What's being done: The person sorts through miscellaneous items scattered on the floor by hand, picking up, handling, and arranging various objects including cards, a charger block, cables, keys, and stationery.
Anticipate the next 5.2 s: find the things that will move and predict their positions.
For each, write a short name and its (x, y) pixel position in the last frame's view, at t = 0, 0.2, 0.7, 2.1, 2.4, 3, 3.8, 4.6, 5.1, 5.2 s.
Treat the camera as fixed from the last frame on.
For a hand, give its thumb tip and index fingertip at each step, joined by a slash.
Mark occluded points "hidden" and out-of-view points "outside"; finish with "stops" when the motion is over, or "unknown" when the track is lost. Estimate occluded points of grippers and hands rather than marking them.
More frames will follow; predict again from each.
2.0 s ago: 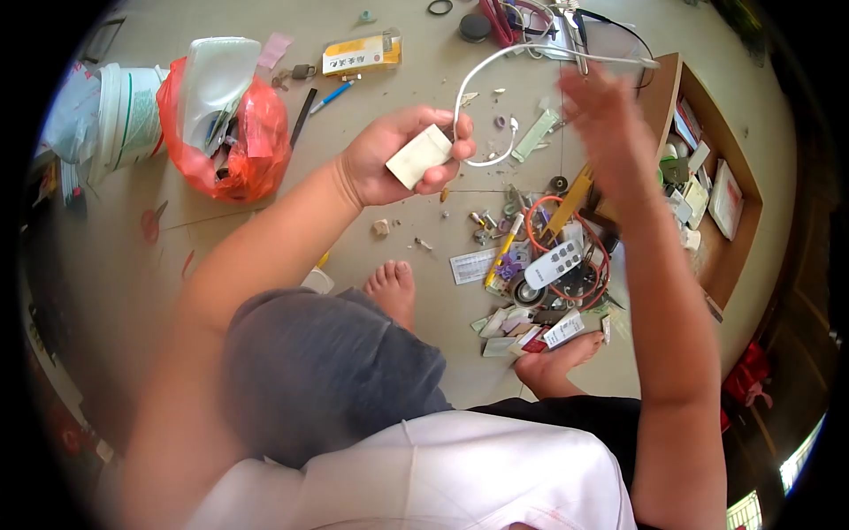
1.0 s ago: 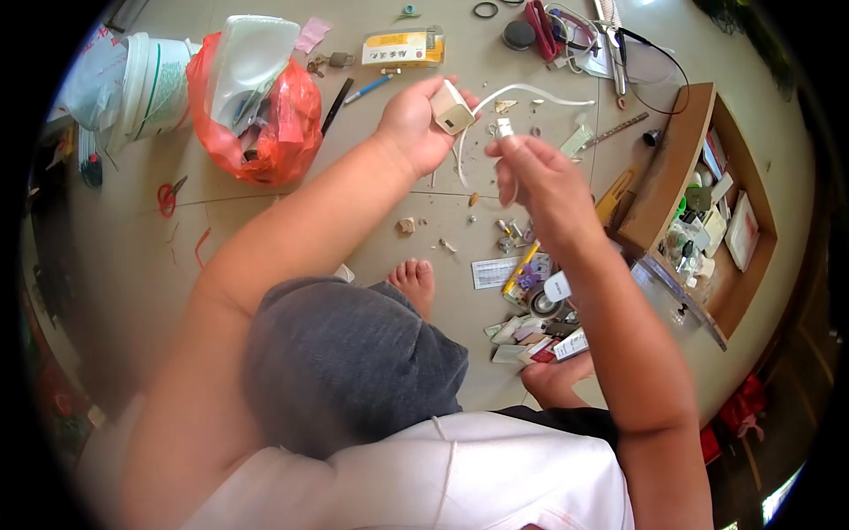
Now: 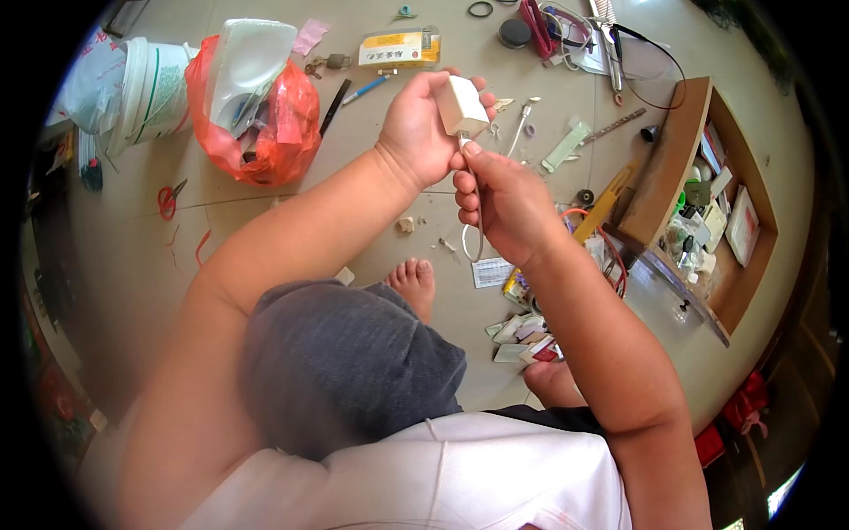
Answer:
white charger block: (460, 106) (464, 103) (477, 103) (471, 129) (474, 129) (366, 41) hidden hidden hidden hidden
white USB cable: (475, 249) (479, 251) (481, 257) (530, 142) (532, 144) (563, 72) (747, 240) hidden hidden hidden
yellow plastic ruler: (604, 203) (604, 203) (604, 203) (604, 203) (604, 203) (604, 203) (604, 203) (603, 192) (714, 199) (713, 222)
pale green strip packet: (566, 146) (566, 146) (566, 146) (566, 146) (566, 146) (566, 146) (566, 146) (573, 141) (522, 122) (519, 125)
left hand: (444, 76)/(457, 75) (448, 73)/(460, 73) (459, 68)/(481, 75) (463, 98)/(456, 100) (467, 102)/(460, 104) (363, 12)/(376, 15) (523, 152)/(523, 139) (543, 161)/(556, 153) (489, 139)/(497, 136) (483, 141)/(492, 138)
right hand: (471, 144)/(458, 166) (475, 143)/(462, 165) (493, 142)/(484, 163) (478, 167)/(496, 174) (472, 166)/(486, 170) (670, 95)/(639, 93) (743, 215)/(747, 213) (583, 221)/(586, 210) (710, 238)/(713, 221) (720, 254)/(721, 240)

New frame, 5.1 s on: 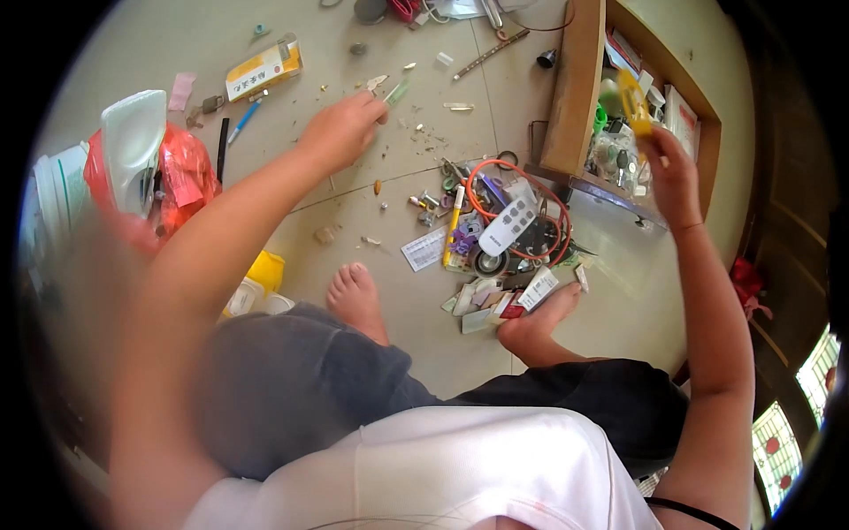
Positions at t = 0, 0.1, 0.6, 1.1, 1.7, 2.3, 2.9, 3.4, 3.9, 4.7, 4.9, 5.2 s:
yellow plastic ruler: (635, 106) (644, 129) (644, 178) stops
white remote control: (507, 225) (507, 225) (502, 230) (650, 120) hidden hidden hidden hidden hidden hidden hidden hidden
pale green strip packet: (391, 97) (387, 101) (397, 126) (390, 138) (401, 139) stops
dark flat metal file: hidden hidden hidden hidden hidden (499, 200) (581, 146) hidden hidden hidden hidden hidden
orange cable: (515, 199) (515, 199) (515, 199) (515, 199) (515, 199) (515, 199) (515, 199) (515, 199) (476, 176) (375, 100) (368, 105) (290, 107)
left hand: (371, 125)/(378, 118) (364, 129)/(373, 123) (373, 148)/(380, 141) (370, 160)/(377, 151) (390, 168)/(402, 160) (400, 176)/(411, 167) (402, 186)/(413, 178) (428, 199)/(448, 194) (407, 192)/(418, 181) (279, 67)/(282, 74) (257, 66)/(270, 71) (260, 70)/(274, 74)
right hand: (642, 147)/(641, 129) (661, 160)/(658, 145) (523, 239)/(494, 215) (636, 135)/(642, 113) (540, 243)/(549, 235) (504, 202)/(485, 203) (602, 141)/(584, 131) (631, 170)/(622, 153) (470, 197)/(474, 190) (488, 161)/(495, 153) (484, 141)/(476, 137) (492, 118)/(469, 106)

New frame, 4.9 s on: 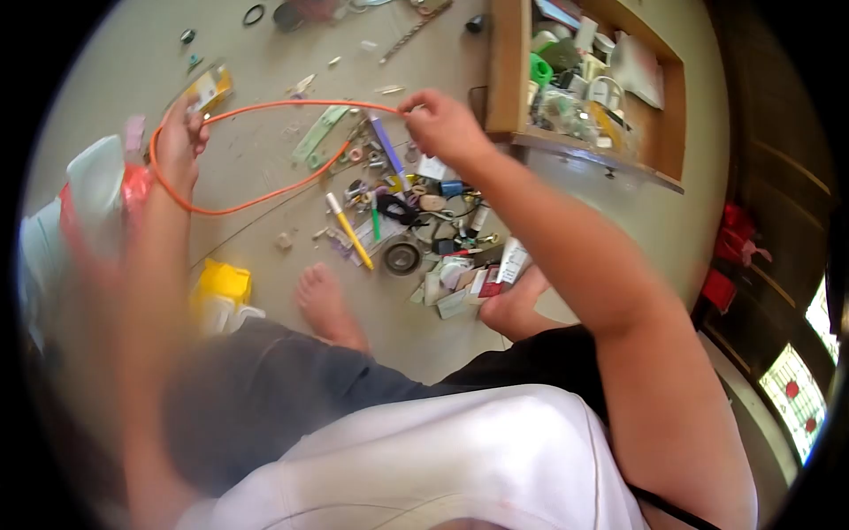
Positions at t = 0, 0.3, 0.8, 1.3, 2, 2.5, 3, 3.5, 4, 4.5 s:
orange cable: (265, 106) (212, 126) (221, 128) (231, 122) (213, 101) (181, 174) (260, 96) (584, 103) stops
small black-headed key: hidden (400, 90) (577, 32) hidden hidden hidden hidden hidden hidden hidden
small blue cylinder: (451, 188) (451, 188) (451, 188) (451, 188) (451, 188) (451, 188) (451, 188) (451, 188) (447, 190) (383, 163)
left hand: (188, 95)/(202, 96) (190, 98)/(206, 99) (197, 102)/(212, 105) (198, 97)/(213, 99) (182, 76)/(194, 77) (196, 65)/(204, 69) (239, 88)/(246, 76) (317, 144)/(327, 131) (354, 200)/(360, 189) (360, 189)/(370, 154)
right hand: (413, 116)/(405, 114) (409, 89)/(386, 84) (579, 31)/(561, 33) (519, 80)/(507, 59) (382, 131)/(390, 102) (271, 150)/(271, 156) outside (682, 92)/(681, 79) (463, 208)/(456, 184) (395, 172)/(384, 166)

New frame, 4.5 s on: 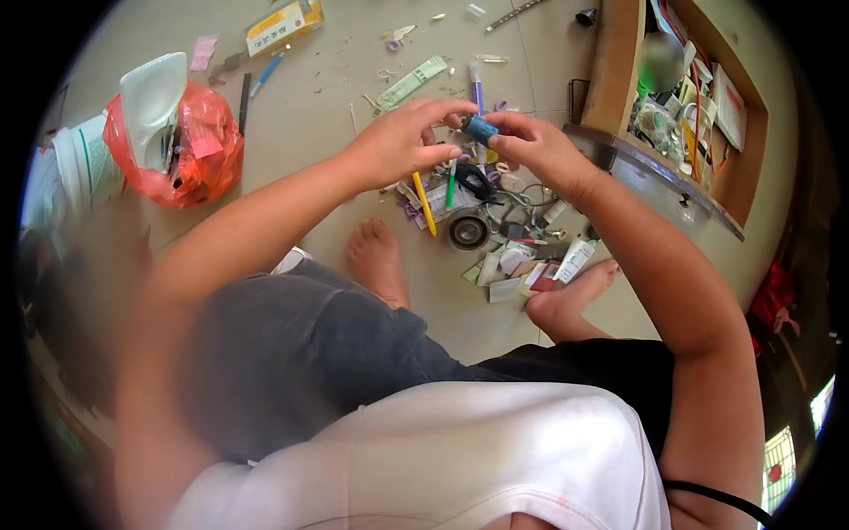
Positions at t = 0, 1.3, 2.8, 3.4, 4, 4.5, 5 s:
small blue cylinder: (480, 130) (666, 143) (632, 129) stops
black and silver key fob: (604, 225) (604, 225) (605, 225) (606, 201) (683, 147) (696, 137) (717, 147)
black scissors: hidden (554, 194) (554, 194) (552, 179) (516, 123) stops
left hand: (452, 151)/(469, 117) (439, 157)/(443, 147) (181, 62)/(178, 60) (175, 119)/(168, 129) (168, 123)/(162, 134) (205, 73)/(207, 65) (275, 65)/(285, 47)
right hand: (493, 142)/(479, 133) (676, 142)/(675, 129) (617, 222)/(627, 219) (638, 204)/(636, 207) (711, 131)/(705, 118) (719, 132)/(711, 115) (723, 139)/(713, 121)

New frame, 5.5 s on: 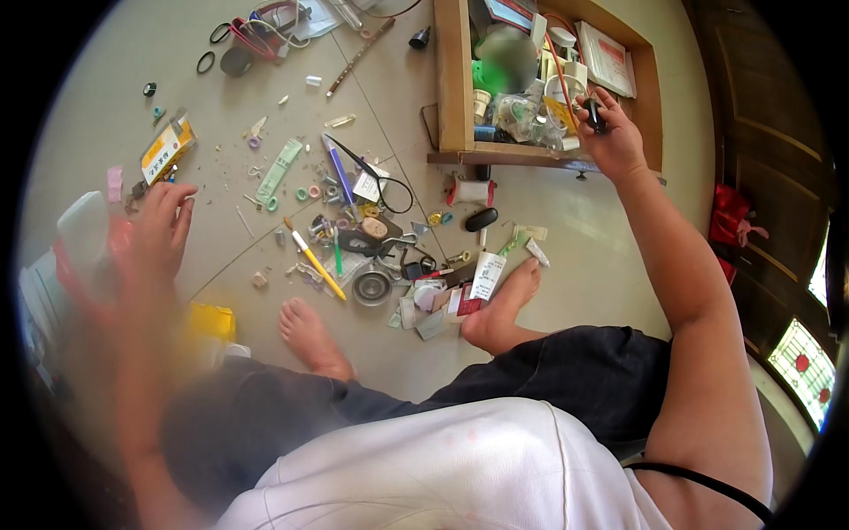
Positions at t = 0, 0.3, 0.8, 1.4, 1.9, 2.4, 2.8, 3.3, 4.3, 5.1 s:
black and silver key fob: (594, 115) (596, 113) (594, 127) (591, 143) (591, 143) hidden hidden hidden hidden hidden
black oval key fob: (482, 219) (482, 219) (482, 219) (482, 227) (628, 132) (496, 144) (285, 188) (262, 179) (267, 176) (278, 185)
left hand: (186, 203)/(190, 191) (195, 202)/(198, 191) (220, 203)/(222, 194) (254, 207)/(258, 199) (257, 211)/(261, 203) (275, 208)/(280, 195) (293, 207)/(288, 164) (258, 201)/(250, 165) (255, 197)/(252, 177) (261, 200)/(271, 184)
right hand: (599, 107)/(595, 89) (601, 106)/(601, 88) (558, 152)/(557, 140) (486, 232)/(487, 220) (631, 113)/(613, 109) (536, 84)/(480, 91) (329, 110)/(274, 139) (282, 166)/(267, 137) (281, 172)/(270, 149) (286, 187)/(279, 161)

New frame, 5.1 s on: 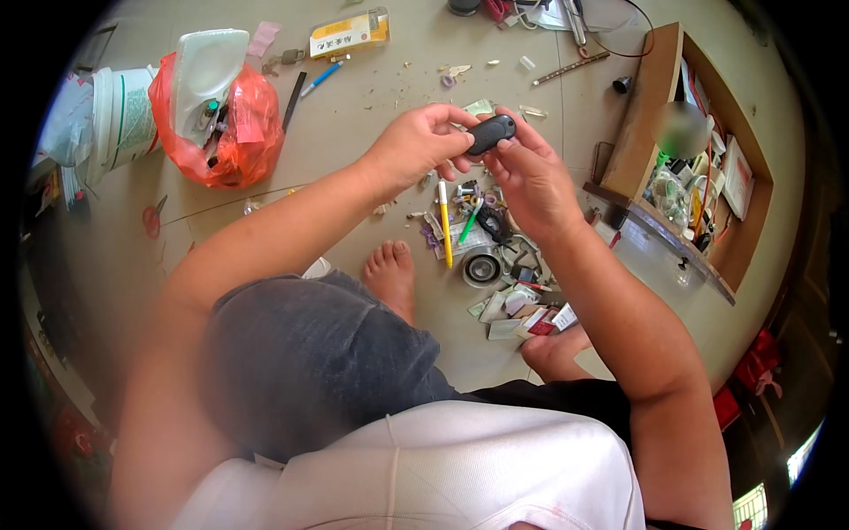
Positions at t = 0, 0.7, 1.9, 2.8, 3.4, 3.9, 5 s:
black oval key fob: (490, 134) (503, 145) hidden hidden hidden hidden hidden
black scissors: (543, 177) (543, 177) (543, 177) (543, 177) (562, 170) (575, 170) (575, 170)
left hand: (472, 136)/(478, 129) (482, 156)/(487, 142) (485, 189)/(488, 185) (479, 192)/(482, 188) (479, 193)/(481, 188) (473, 193)/(475, 189) (464, 187)/(467, 182)
right hand: (503, 141)/(497, 114) (519, 143)/(514, 118) (568, 245)/(571, 233) (616, 262)/(608, 250) (541, 217)/(540, 208) (540, 250)/(533, 245) (535, 171)/(540, 165)

